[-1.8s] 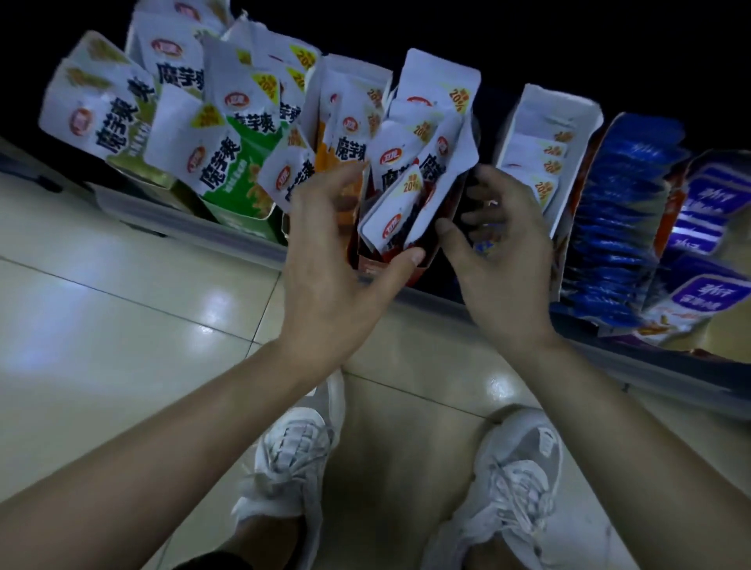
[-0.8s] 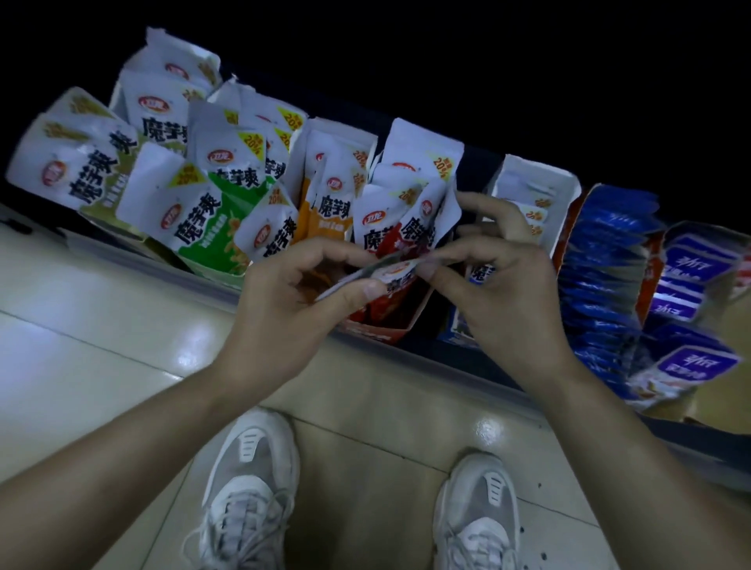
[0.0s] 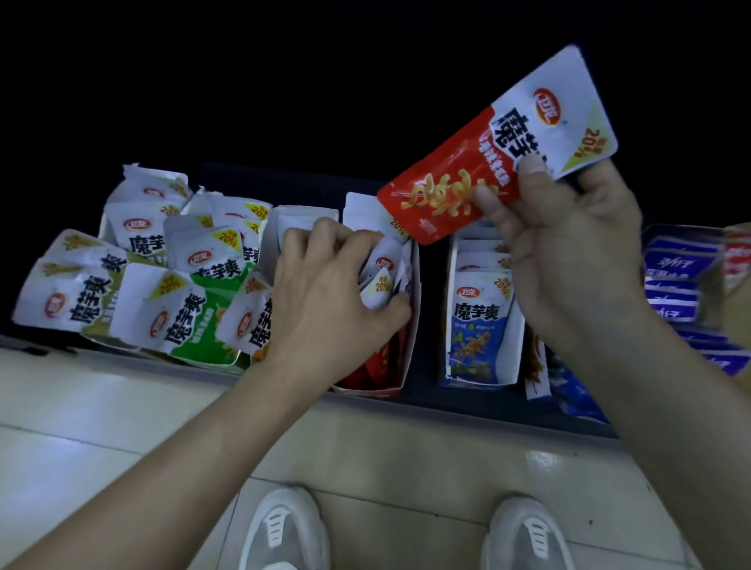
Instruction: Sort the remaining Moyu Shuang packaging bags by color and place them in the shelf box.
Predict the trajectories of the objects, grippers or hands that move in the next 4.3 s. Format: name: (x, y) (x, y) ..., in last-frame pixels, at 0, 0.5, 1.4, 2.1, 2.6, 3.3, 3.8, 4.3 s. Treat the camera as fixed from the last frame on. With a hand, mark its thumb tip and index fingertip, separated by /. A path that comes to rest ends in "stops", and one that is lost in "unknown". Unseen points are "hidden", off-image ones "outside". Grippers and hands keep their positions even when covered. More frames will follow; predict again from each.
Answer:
red and white Moyu Shuang packet: (499, 147) (414, 194) (371, 248) (367, 242) (367, 242) hidden hidden hidden
red and white Moyu Shuang packet: (394, 300) (394, 300) (394, 300) (415, 297) (443, 270) (443, 178) (402, 219) (395, 243)
red and white Moyu Shuang packet: hidden hidden hidden hidden hidden (387, 329) (377, 306) (314, 114)
bunch of red and white Moyu Shuang packets: (381, 288) (371, 308) (365, 317) (369, 319) (372, 321) (370, 301) (366, 312) (362, 325)
left hand: (402, 290)/(374, 255) (380, 294)/(377, 275) (378, 303)/(370, 272) (354, 283)/(360, 268) (353, 283)/(358, 254) (405, 329)/(390, 316) (369, 293)/(368, 288) (272, 73)/(266, 69)
right hand: (527, 166)/(532, 145) (443, 195)/(441, 174) (427, 222)/(405, 207) (425, 285)/(425, 266) (479, 262)/(473, 261) (496, 184)/(491, 179) (446, 203)/(438, 198) (419, 235)/(430, 236)

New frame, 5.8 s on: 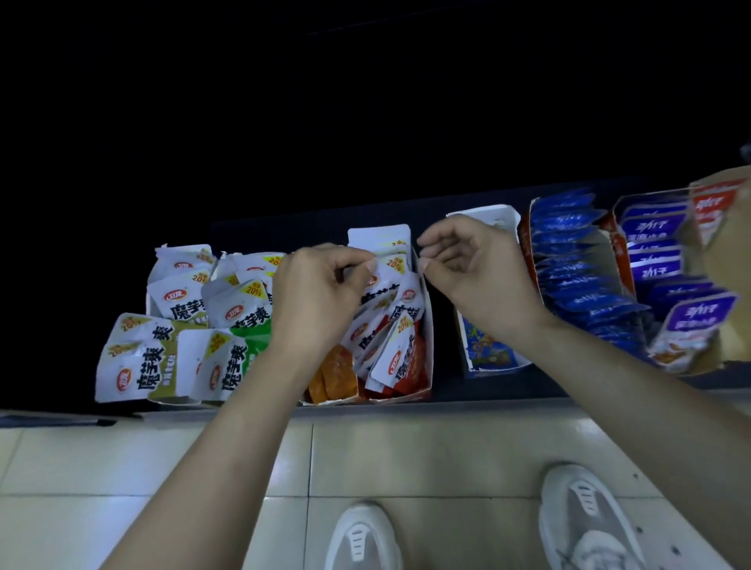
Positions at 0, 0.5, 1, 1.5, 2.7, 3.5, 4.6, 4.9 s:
red and white Moyu Shuang packet: (399, 311) (388, 292) (407, 245) (423, 212) (386, 289) (392, 289) hidden hidden
bunch of red and white Moyu Shuang packets: (385, 343) (399, 355) (388, 346) (393, 344) (401, 346) (399, 357) (398, 338) (395, 337)
left hand: (370, 258)/(371, 257) (431, 336)/(383, 312) (372, 362)/(371, 351) (385, 356)/(382, 305) (400, 366)/(408, 344) (406, 379)/(408, 345) (361, 284)/(363, 279) (371, 305)/(360, 263)
right hand: (422, 260)/(419, 245) (409, 250)/(420, 250) (458, 203)/(462, 199) (484, 182)/(474, 181) (401, 276)/(386, 267) (412, 333)/(411, 331) (420, 328)/(411, 266) (417, 310)/(411, 286)

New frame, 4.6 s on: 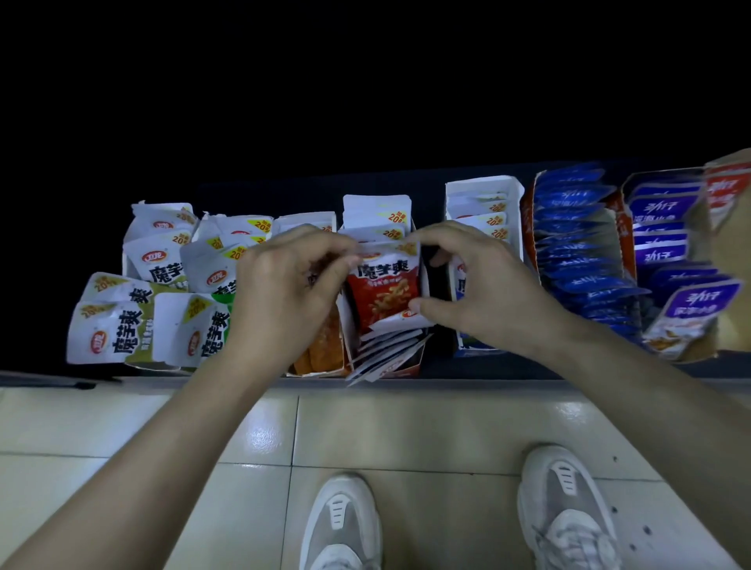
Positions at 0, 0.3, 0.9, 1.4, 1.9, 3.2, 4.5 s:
left hand: (350, 253)/(353, 248) (360, 276)/(351, 230) (352, 249)/(353, 239) (358, 311)/(353, 267) (350, 268)/(356, 259) (346, 366)/(352, 373) (367, 319)/(327, 248)
right hand: (411, 302)/(405, 237) (409, 283)/(403, 258) (412, 253)/(406, 246) (438, 298)/(417, 274) (401, 335)/(413, 339) (419, 309)/(416, 309) (384, 332)/(431, 230)

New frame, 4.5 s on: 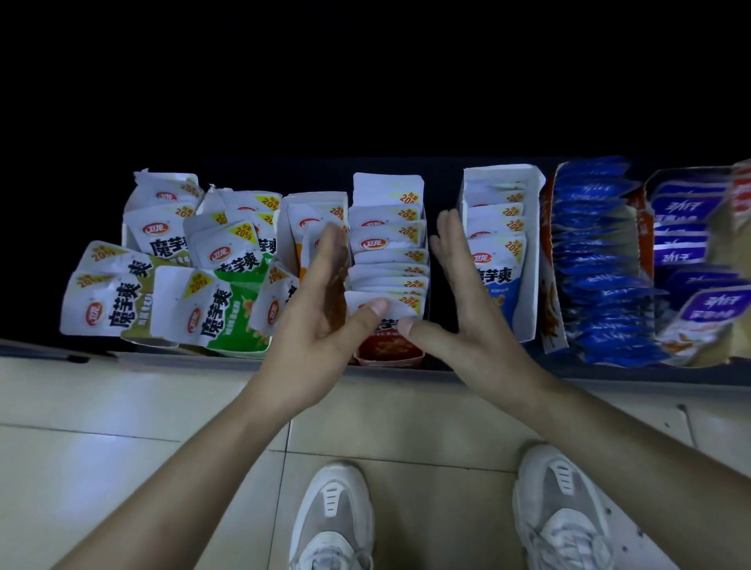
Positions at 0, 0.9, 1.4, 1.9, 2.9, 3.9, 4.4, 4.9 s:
red and white Moyu Shuang packet: (388, 190) (388, 203) (384, 214) (378, 201) (390, 224) (415, 201) (418, 161) (397, 216)
bunch of red and white Moyu Shuang packets: (387, 288) (389, 286) (390, 289) (388, 285) (394, 304) stops
left hand: (375, 304)/(337, 229) (378, 268)/(363, 204) (386, 290)/(368, 227) (372, 234)/(344, 164) (384, 283)/(384, 243) (382, 257)/(387, 246) (383, 258)/(388, 245) (387, 265)/(394, 249)
right hand: (393, 319)/(447, 215) (426, 246)/(413, 187) (424, 260)/(402, 224) (412, 231)/(401, 210) (408, 196)/(410, 202) (425, 134)/(440, 169) (472, 108)/(458, 88) (413, 178)/(399, 165)

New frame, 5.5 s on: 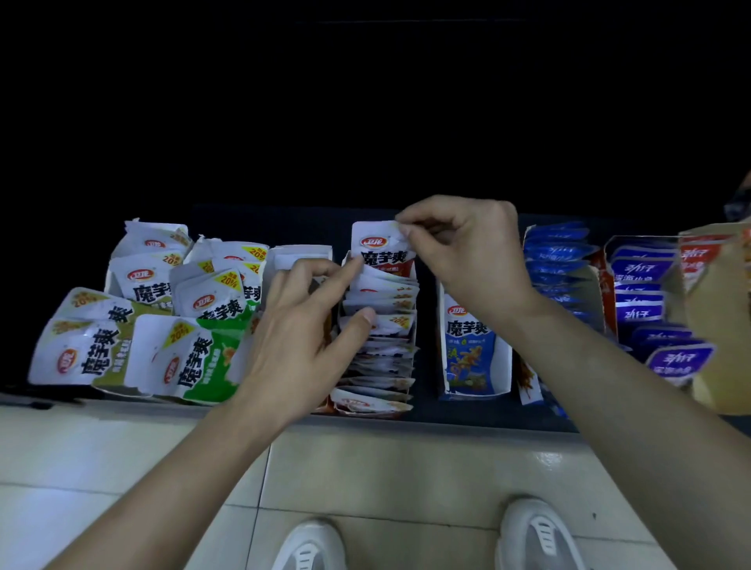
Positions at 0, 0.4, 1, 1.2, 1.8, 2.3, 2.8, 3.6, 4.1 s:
red and white Moyu Shuang packet: (383, 249) (383, 254) (394, 207) (387, 219) (381, 251) (380, 264) (382, 244) (378, 248) (378, 259)
bunch of red and white Moyu Shuang packets: (378, 343) (375, 346) (373, 331) (373, 331) (374, 345) (372, 342) (374, 343) (375, 360) (376, 359)
left hand: (364, 307)/(355, 254) (354, 300)/(343, 254) (362, 232)/(358, 235) (361, 243)/(355, 221) (370, 281)/(346, 217) (358, 266)/(357, 270) (341, 252)/(344, 227) (372, 350)/(374, 315) (371, 356)/(375, 326)
right hand: (408, 218)/(402, 213) (408, 222)/(403, 218) (432, 173)/(428, 163) (421, 187)/(419, 188) (401, 216)/(398, 210) (403, 241)/(390, 233) (398, 231)/(393, 215) (386, 243)/(389, 198) (390, 253)/(399, 249)

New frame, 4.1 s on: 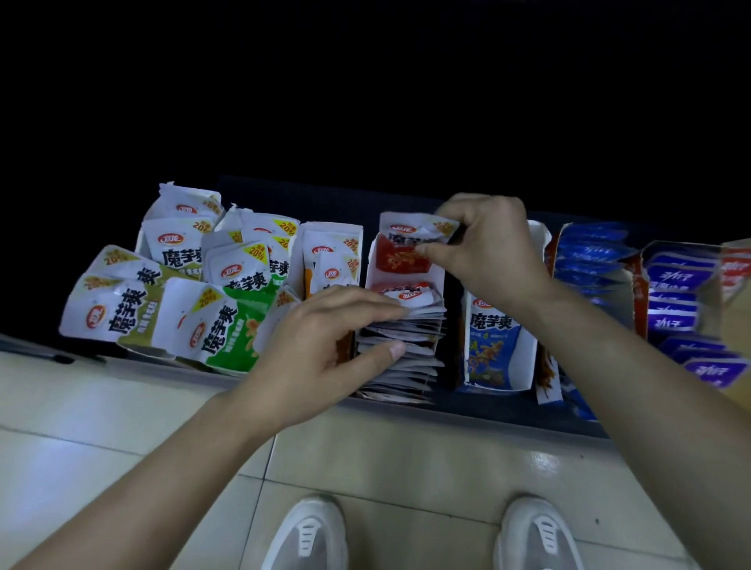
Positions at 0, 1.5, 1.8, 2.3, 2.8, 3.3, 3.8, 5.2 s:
red and white Moyu Shuang packet: (410, 243) (410, 228) stops
bunch of red and white Moyu Shuang packets: (401, 343) (401, 348) (395, 322) (395, 321) (397, 332) (397, 329) (398, 329) (383, 335)
left hand: (399, 339)/(403, 309) (411, 388)/(396, 311) (399, 323)/(387, 265) (392, 336)/(354, 268) (377, 326)/(380, 312) (370, 276)/(379, 274) (374, 283)/(379, 281) (338, 363)/(330, 314)
right hand: (423, 238)/(432, 236) (430, 245)/(450, 235) (446, 283)/(436, 259) (388, 360)/(436, 279) (419, 340)/(422, 311) (426, 336)/(429, 301) (428, 336)/(427, 311) (364, 321)/(365, 261)

